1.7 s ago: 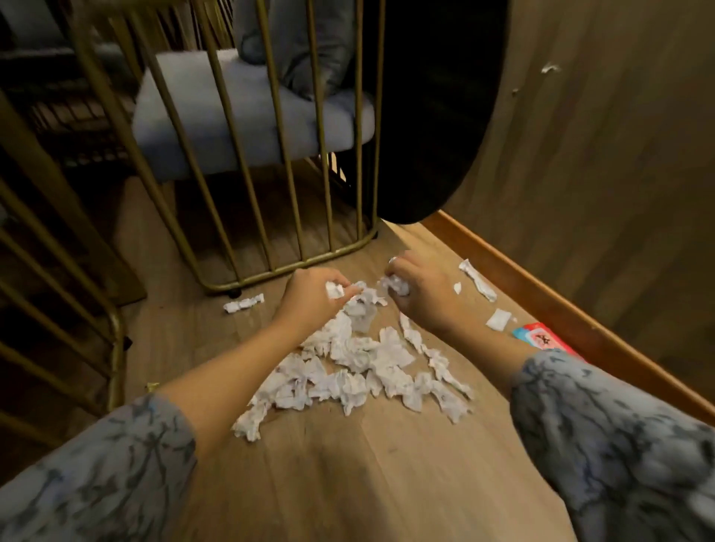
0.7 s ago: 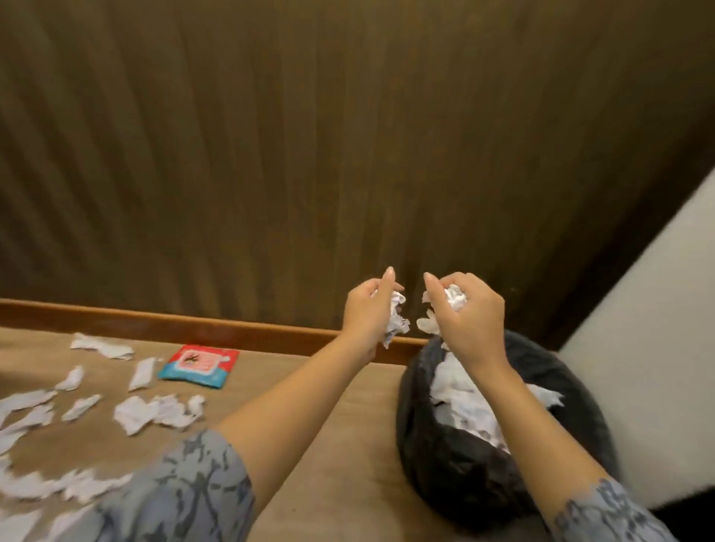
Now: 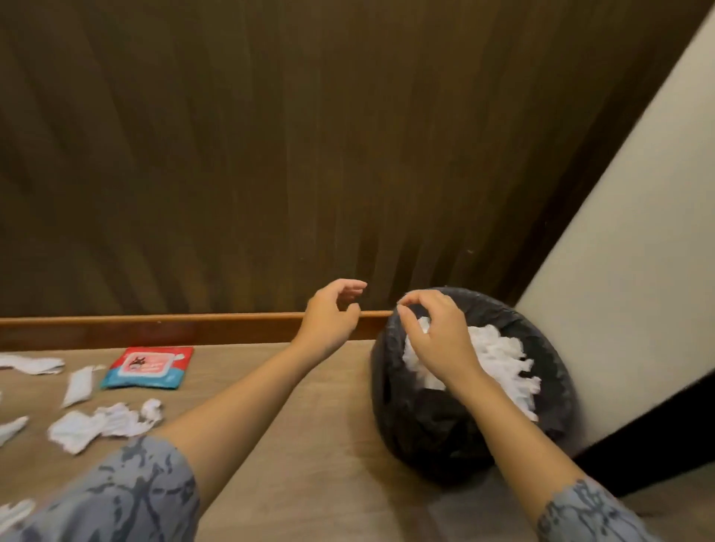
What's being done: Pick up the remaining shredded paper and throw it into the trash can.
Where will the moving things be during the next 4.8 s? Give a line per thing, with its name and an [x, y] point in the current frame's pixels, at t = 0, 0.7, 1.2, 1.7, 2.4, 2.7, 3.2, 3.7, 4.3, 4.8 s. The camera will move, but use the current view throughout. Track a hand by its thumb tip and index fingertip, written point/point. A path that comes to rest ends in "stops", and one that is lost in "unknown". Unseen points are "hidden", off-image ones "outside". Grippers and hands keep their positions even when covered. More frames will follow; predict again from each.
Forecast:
handful of crumpled white paper: hidden hidden hidden hidden hidden hidden hidden hidden [107, 250] [406, 298]
handful of crumpled white paper: hidden hidden outside outside outside outside outside outside [203, 250] [472, 291]
left hand: [357, 303]/[366, 284] outside outside outside outside outside outside outside [167, 242]/[166, 246] [431, 270]/[426, 286]
right hand: [400, 308]/[396, 306] outside outside outside outside outside outside outside [165, 231]/[181, 245] [456, 273]/[464, 264]

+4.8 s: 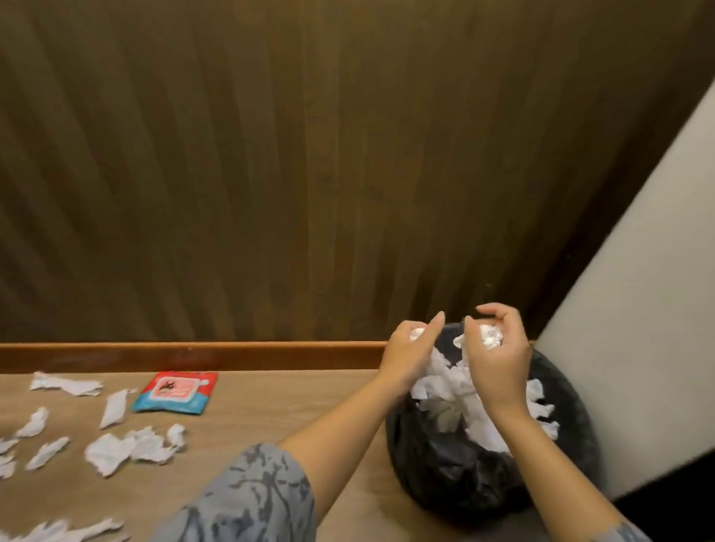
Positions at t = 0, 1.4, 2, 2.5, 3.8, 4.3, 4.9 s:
handful of crumpled white paper: hidden hidden outside outside outside outside [299, 410]
handful of crumpled white paper: outside outside outside outside outside outside [416, 369]
left hand: [443, 313]/[439, 327] outside outside outside outside outside [336, 358]/[333, 360]
right hand: [469, 318]/[477, 308] outside outside outside outside [21, 501]/[20, 499] [393, 361]/[392, 358]

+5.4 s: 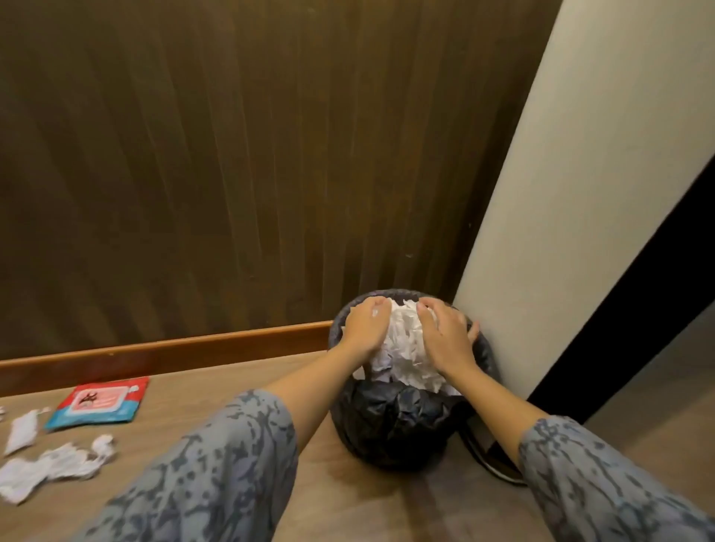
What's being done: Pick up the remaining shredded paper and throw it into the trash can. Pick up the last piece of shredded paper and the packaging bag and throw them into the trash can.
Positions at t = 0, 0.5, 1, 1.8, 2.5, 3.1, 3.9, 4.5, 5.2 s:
short twisted white paper strip: hidden hidden hidden hidden hidden outside outside outside [261, 323]
handful of crumpled white paper: outside outside outside outside outside outside outside outside [353, 327]
left hand: [386, 300]/[386, 300] [181, 348]/[183, 333] outside unknown
right hand: [423, 304]/[417, 304] [212, 334]/[205, 324] outside outside outside outside outside outside [330, 282]/[345, 316]

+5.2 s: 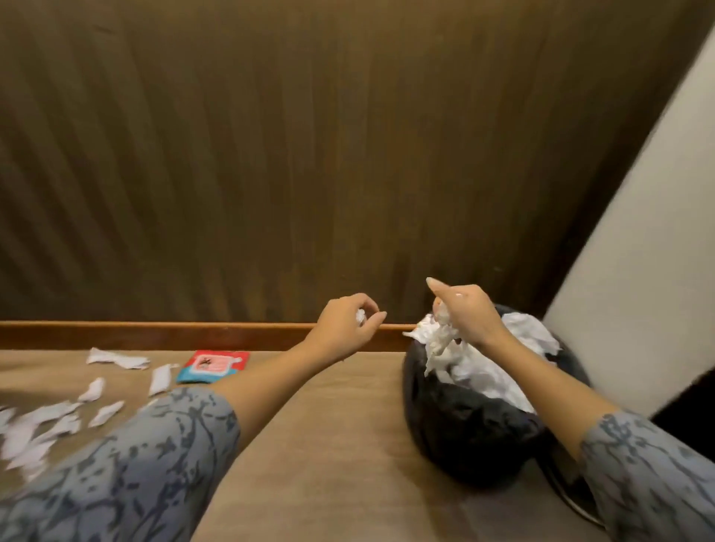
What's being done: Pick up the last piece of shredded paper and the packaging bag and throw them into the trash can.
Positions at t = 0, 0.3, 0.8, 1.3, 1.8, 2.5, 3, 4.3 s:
handful of crumpled white paper: [444, 333] [516, 332] hidden hidden hidden hidden hidden hidden
handful of crumpled white paper: outside outside outside outside outside outside [26, 422] [136, 325]
handful of crumpled white paper: [57, 481] [57, 481] [57, 481] [57, 481] [57, 481] [87, 416] [66, 453] [204, 351]
left hand: [385, 313]/[379, 311] [474, 344]/[484, 309] [450, 340]/[464, 294] [209, 339]/[220, 335] outside/[6, 432] outside [20, 441]/[22, 412] [161, 330]/[148, 330]
right hand: [429, 288]/[440, 321] [506, 313]/[513, 334] [497, 327]/[498, 304] [235, 321]/[233, 323] [55, 444]/[63, 420] [48, 423]/[87, 413] [65, 455]/[50, 448] [192, 354]/[198, 352]

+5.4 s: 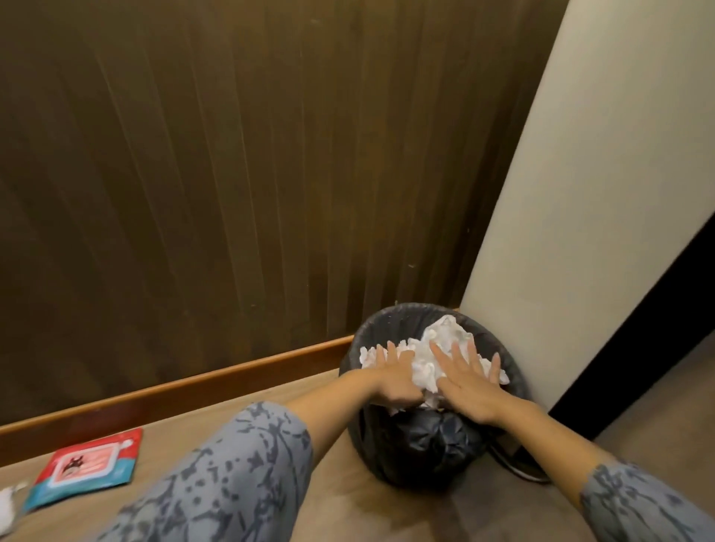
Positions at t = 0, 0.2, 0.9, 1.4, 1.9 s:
long twisted white paper strip: outside outside outside outside [13, 480]
small white paper wad: [160, 503] [160, 503] [160, 503] [130, 468] hidden
left hand: [417, 390]/[407, 345] [370, 350]/[383, 321] outside outside/[5, 494] outside/[18, 487]
right hand: [439, 373]/[433, 341] [437, 326]/[423, 299] [126, 509]/[132, 474] [96, 467]/[83, 464] [108, 468]/[82, 450]

